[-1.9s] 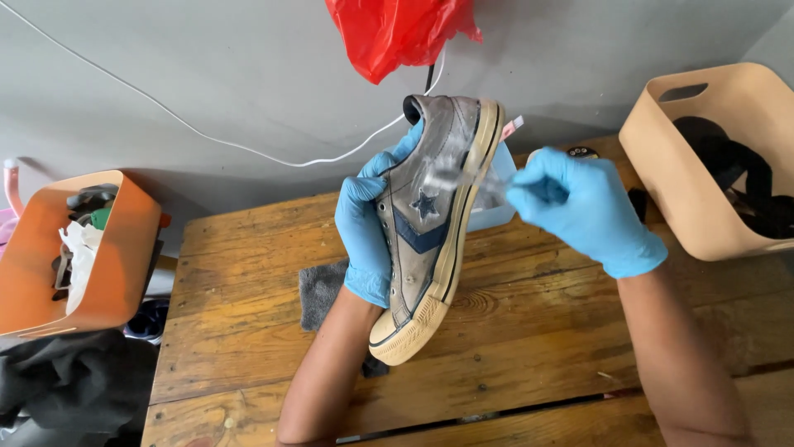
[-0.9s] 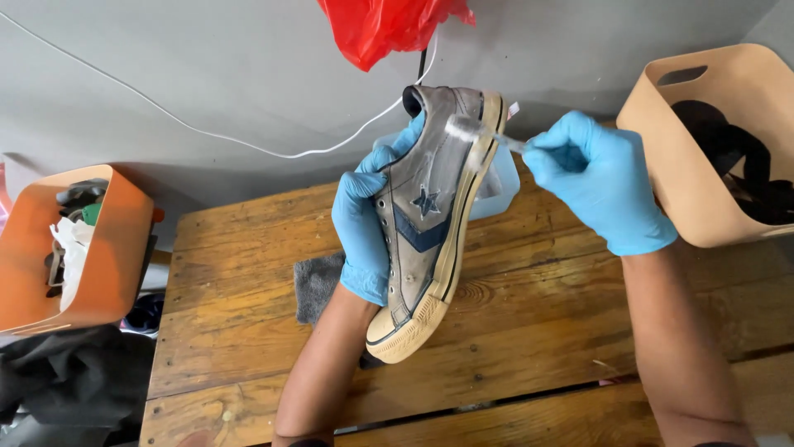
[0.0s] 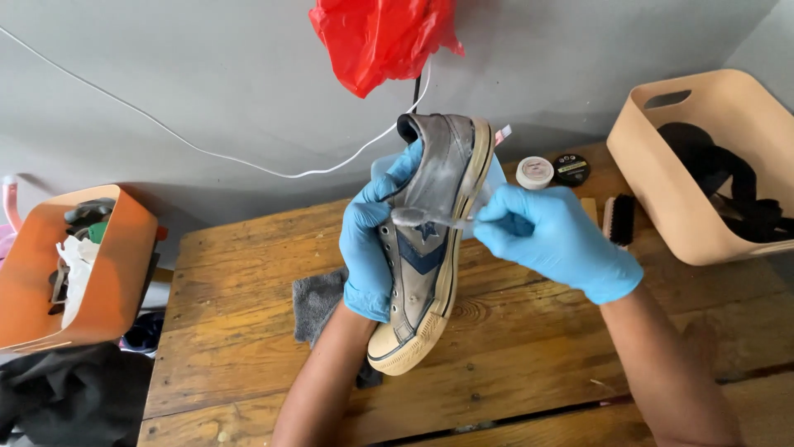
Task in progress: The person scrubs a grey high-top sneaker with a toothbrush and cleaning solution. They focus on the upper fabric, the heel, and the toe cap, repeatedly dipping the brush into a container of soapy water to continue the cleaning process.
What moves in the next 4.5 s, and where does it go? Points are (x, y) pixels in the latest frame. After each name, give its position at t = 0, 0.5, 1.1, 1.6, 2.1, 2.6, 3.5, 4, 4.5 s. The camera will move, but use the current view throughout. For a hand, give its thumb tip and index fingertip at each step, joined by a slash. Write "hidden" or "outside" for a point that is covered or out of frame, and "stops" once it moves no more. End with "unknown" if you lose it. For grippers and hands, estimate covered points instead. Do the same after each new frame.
grey sneaker with navy star: (429, 240) (428, 247) (437, 244) (481, 219) (487, 218) (487, 219) (468, 228) (472, 225) (474, 223)
clear toothbrush with white bristles: (452, 222) (484, 179) (503, 125) (564, 126) (553, 139) (521, 132) (476, 195) (501, 169) (516, 190)
left hand: (398, 202)/(425, 189) (405, 198)/(422, 166) (413, 186)/(436, 184) (408, 180)/(419, 205) (441, 158)/(456, 164) (439, 190)/(465, 173) (397, 166)/(436, 167) (406, 165)/(436, 172) (422, 183)/(441, 177)
right hand: (482, 227)/(482, 224) (509, 186)/(513, 183) (511, 141)/(531, 185) (516, 187)/(509, 148) (509, 197)/(500, 156) (538, 153)/(517, 135) (483, 188)/(512, 214) (516, 163)/(547, 191) (534, 202)/(564, 221)

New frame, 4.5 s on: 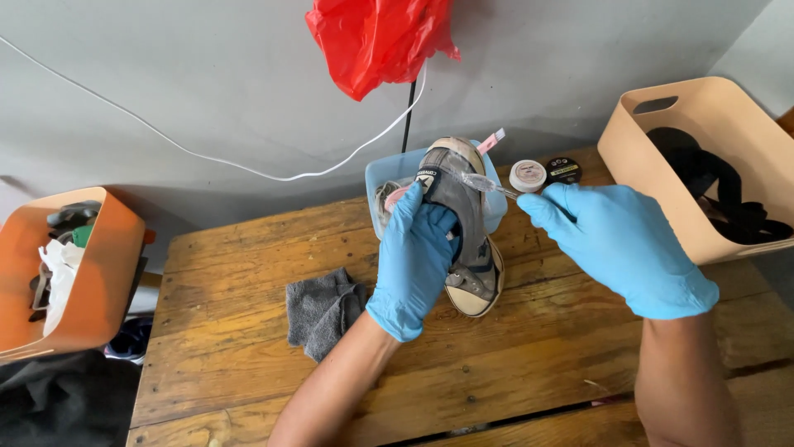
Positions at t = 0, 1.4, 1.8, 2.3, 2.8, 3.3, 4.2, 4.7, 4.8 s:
grey sneaker with navy star: (469, 226) (475, 232) (466, 245) (469, 244) (474, 248) (469, 251) stops
clear toothbrush with white bristles: (511, 194) (504, 183) (512, 193) (525, 220) (526, 210) (558, 234) (510, 254) (523, 218) (533, 207)
left hand: (418, 185)/(437, 180) (426, 194)/(442, 184) (424, 193)/(441, 184) (425, 184)/(444, 187) (434, 202)/(456, 212) (427, 193)/(435, 186) (428, 186)/(441, 177) (435, 191)/(434, 209) (434, 194)/(437, 210)
right hand: (529, 206)/(558, 225) (610, 214)/(537, 177) (564, 225)/(533, 190) (543, 247)/(557, 249) (535, 229)/(556, 241) (585, 255)/(590, 242) (540, 253)/(579, 276) (536, 226)/(578, 248) (555, 212)/(572, 227)

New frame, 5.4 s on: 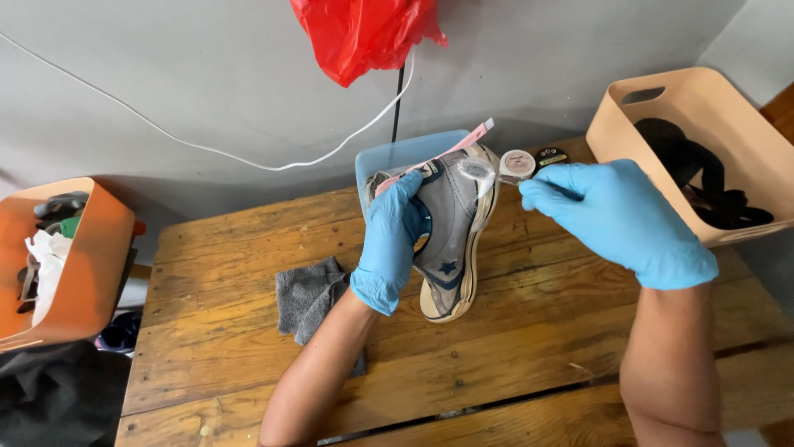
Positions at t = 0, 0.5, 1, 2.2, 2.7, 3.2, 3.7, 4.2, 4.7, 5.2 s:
grey sneaker with navy star: (454, 233) (449, 232) (455, 230) (451, 233) (461, 243) (484, 253) (476, 258) (475, 241) (470, 237) (461, 235)
clear toothbrush with white bristles: (512, 180) (504, 179) (476, 211) (492, 179) (492, 217) (520, 218) (502, 224) (525, 195) (500, 236) (487, 224)
left hand: (416, 176)/(426, 181) (407, 175)/(417, 172) (405, 167)/(417, 187) (411, 172)/(424, 180) (435, 188)/(455, 187) (470, 214)/(450, 251) (461, 217)/(488, 217) (450, 206)/(464, 232) (441, 191)/(451, 224) (431, 184)/(440, 196)
right hand: (535, 191)/(552, 217) (526, 182)/(545, 206) (492, 215)/(524, 236) (517, 188)/(502, 165) (502, 202)/(519, 189) (526, 205)/(538, 187) (497, 220)/(526, 209) (538, 180)/(559, 171) (509, 219)/(545, 224) (484, 227)/(512, 209)

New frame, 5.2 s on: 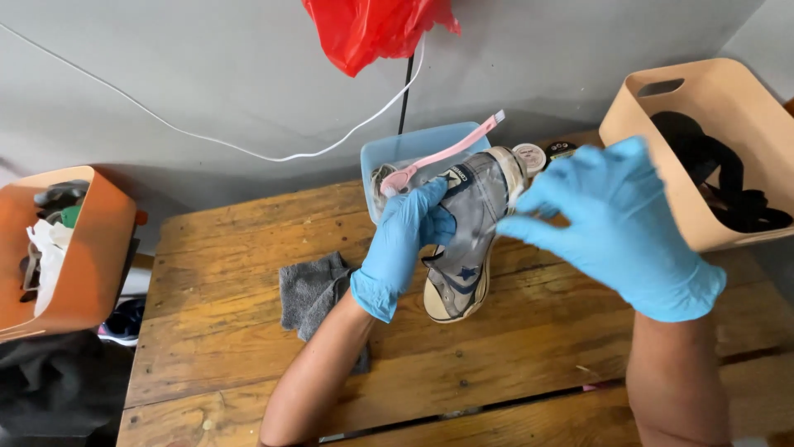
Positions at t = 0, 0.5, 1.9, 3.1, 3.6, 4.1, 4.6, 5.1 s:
grey sneaker with navy star: (470, 233) (469, 239) (457, 231) (461, 230) (454, 229) (452, 230) (449, 230) (446, 225)
clear toothbrush with white bristles: (499, 223) (541, 171) (511, 206) (508, 186) (508, 215) (476, 219) (509, 184) (479, 217)
left hand: (440, 180)/(449, 193) (439, 179)/(452, 181) (424, 172)/(431, 199) (438, 174)/(435, 207) (420, 170)/(418, 196) (419, 167)/(422, 187) (415, 164)/(431, 180) (412, 161)/(426, 148)
right hand: (495, 227)/(525, 209) (563, 158)/(594, 161) (559, 258)/(535, 206) (565, 222)/(529, 172) (555, 262)/(536, 216) (492, 265)/(493, 220) (548, 214)/(546, 204) (497, 220)/(510, 237)

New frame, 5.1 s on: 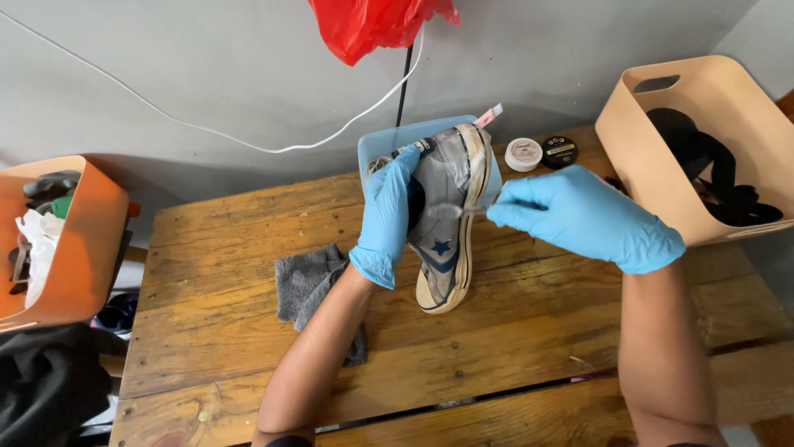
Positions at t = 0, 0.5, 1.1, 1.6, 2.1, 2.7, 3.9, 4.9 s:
grey sneaker with navy star: (445, 219) (440, 216) (437, 215) (440, 225) (435, 220) (435, 219) (431, 214) (423, 223)
clear toothbrush with white bristles: (479, 210) (473, 216) (471, 221) (516, 175) (490, 199) (469, 195) (466, 238) (531, 117)
left hand: (412, 154)/(427, 141) (410, 129)/(408, 135) (412, 132)/(405, 131) (414, 150)/(424, 147) (401, 146)/(404, 155) (423, 128)/(414, 130) (393, 128)/(398, 148) (422, 190)/(423, 194)
right hand: (496, 213)/(509, 230) (498, 193)/(494, 188) (487, 221)/(481, 225) (538, 177)/(536, 197) (505, 195)/(556, 205) (488, 197)/(493, 206) (482, 240)/(484, 244) (564, 148)/(538, 139)

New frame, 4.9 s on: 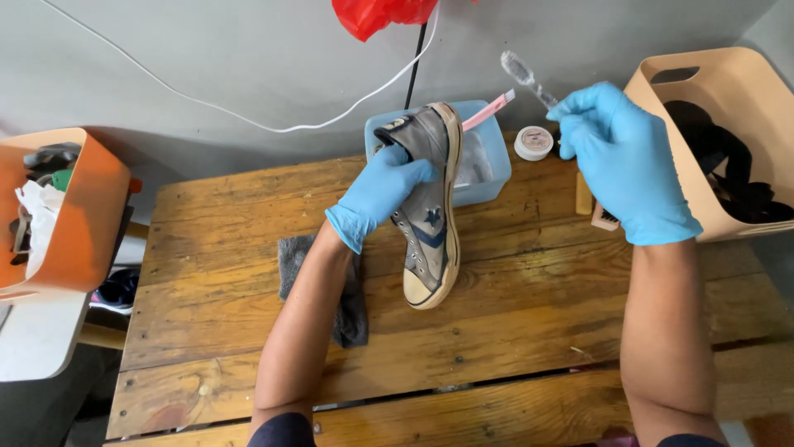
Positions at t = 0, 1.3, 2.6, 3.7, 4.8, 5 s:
grey sneaker with navy star: (429, 206) (416, 178) (453, 223) stops
clear toothbrush with white bristles: (547, 98) (540, 118) (488, 218) (480, 200) (477, 190) (474, 208)
left hand: (430, 172)/(430, 177) (363, 104)/(364, 81) (476, 175)/(466, 186) (466, 159)/(461, 187) (449, 168)/(450, 183) (451, 159)/(444, 187)
right hand: (580, 131)/(553, 122) (573, 122)/(558, 137) (494, 217)/(497, 207) (486, 198)/(505, 200) (480, 185)/(512, 196) (483, 205)/(509, 204)

